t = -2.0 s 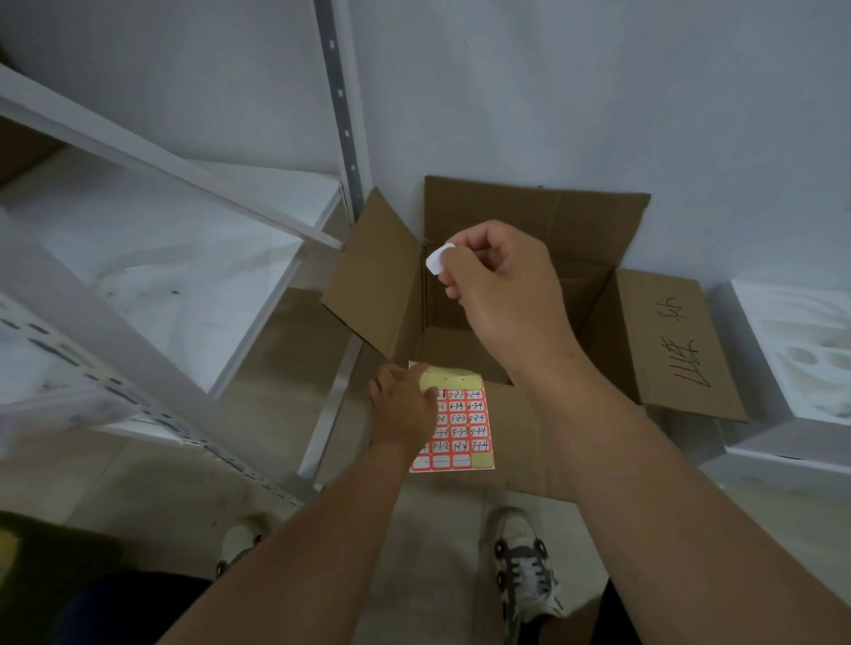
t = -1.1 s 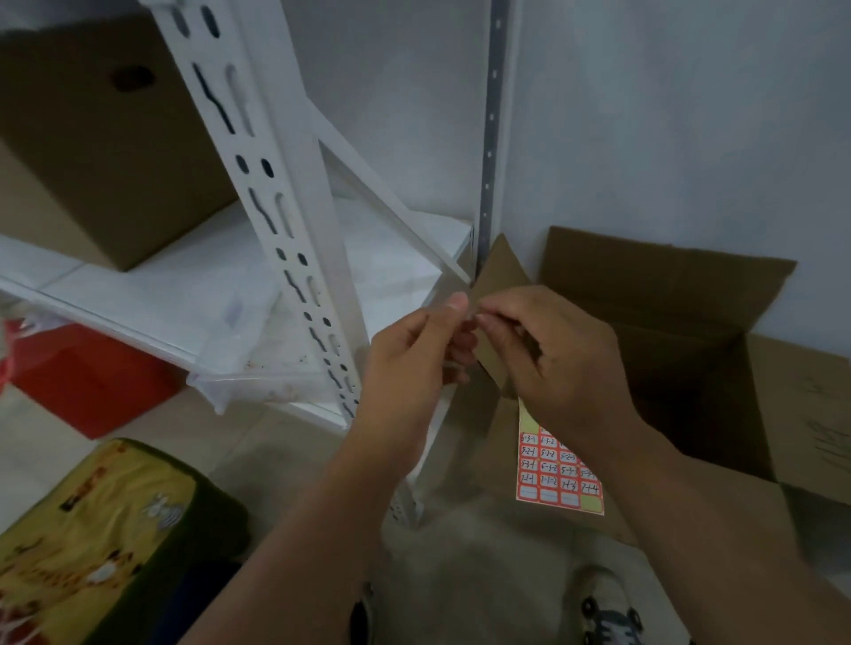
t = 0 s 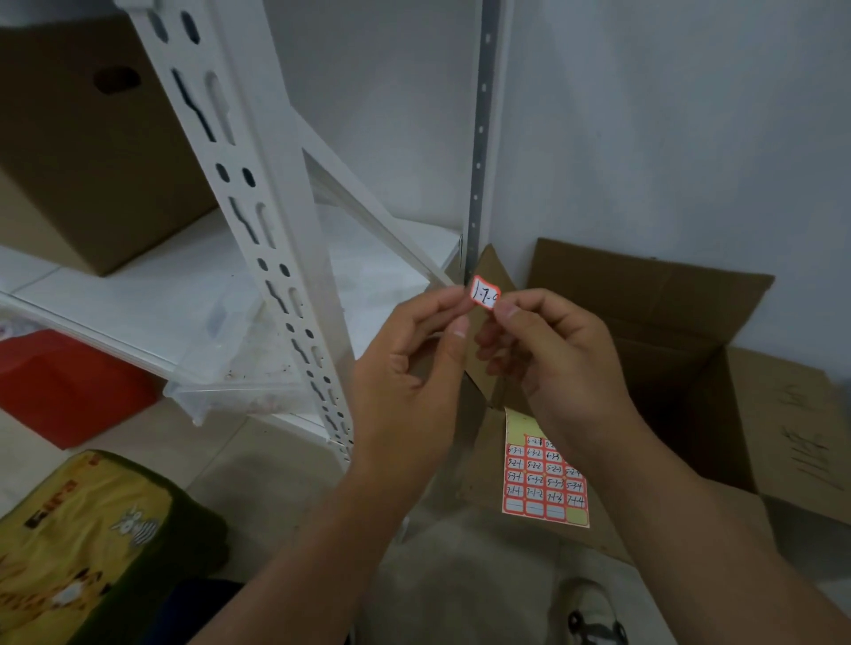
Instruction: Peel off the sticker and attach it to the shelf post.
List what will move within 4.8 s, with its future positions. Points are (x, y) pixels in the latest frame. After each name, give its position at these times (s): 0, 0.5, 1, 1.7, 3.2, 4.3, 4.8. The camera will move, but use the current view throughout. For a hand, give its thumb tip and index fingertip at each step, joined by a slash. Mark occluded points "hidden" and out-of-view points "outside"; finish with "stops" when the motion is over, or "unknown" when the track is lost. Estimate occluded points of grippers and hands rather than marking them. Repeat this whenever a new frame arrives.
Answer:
small red-bordered white sticker: (484, 293) (457, 361) (458, 335) (358, 301) (323, 280) stops
left hand: (460, 322)/(461, 285) (439, 361)/(458, 305) (438, 339)/(430, 305) (335, 312)/(341, 326) (318, 290)/(316, 306) (315, 289)/(308, 311) (318, 294)/(308, 310)
right hand: (497, 306)/(480, 313) (462, 358)/(454, 354) (467, 334)/(466, 339) (373, 314)/(360, 286) (340, 281)/(330, 291) stops

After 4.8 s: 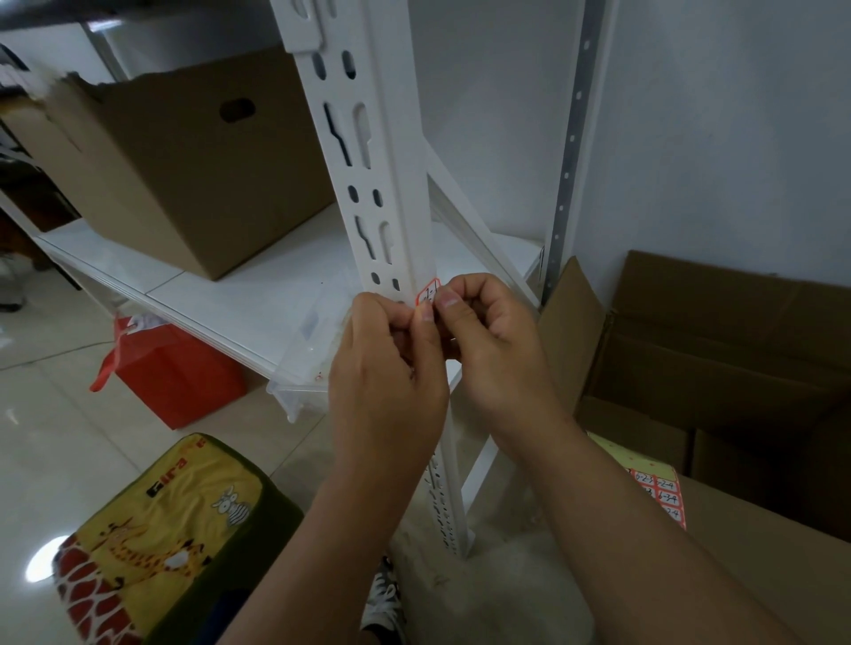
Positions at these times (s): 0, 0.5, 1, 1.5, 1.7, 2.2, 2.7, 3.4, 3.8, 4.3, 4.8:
left hand: (425, 308)/(416, 324) (424, 293)/(366, 255) (432, 297)/(376, 260) (441, 287)/(376, 255) (442, 284)/(381, 260) (439, 278)/(381, 262) (439, 280)/(379, 256) (414, 290)/(378, 248) (413, 295)/(377, 242) (383, 292)/(378, 239) (384, 288)/(381, 240)
right hand: (441, 292)/(430, 306) (442, 290)/(430, 305) (444, 294)/(429, 305) (456, 290)/(449, 291) (455, 295)/(450, 296) (454, 296)/(447, 296) (450, 293)/(436, 300) (432, 287)/(410, 303) (436, 278)/(403, 294) (440, 277)/(397, 289) (431, 282)/(391, 289)

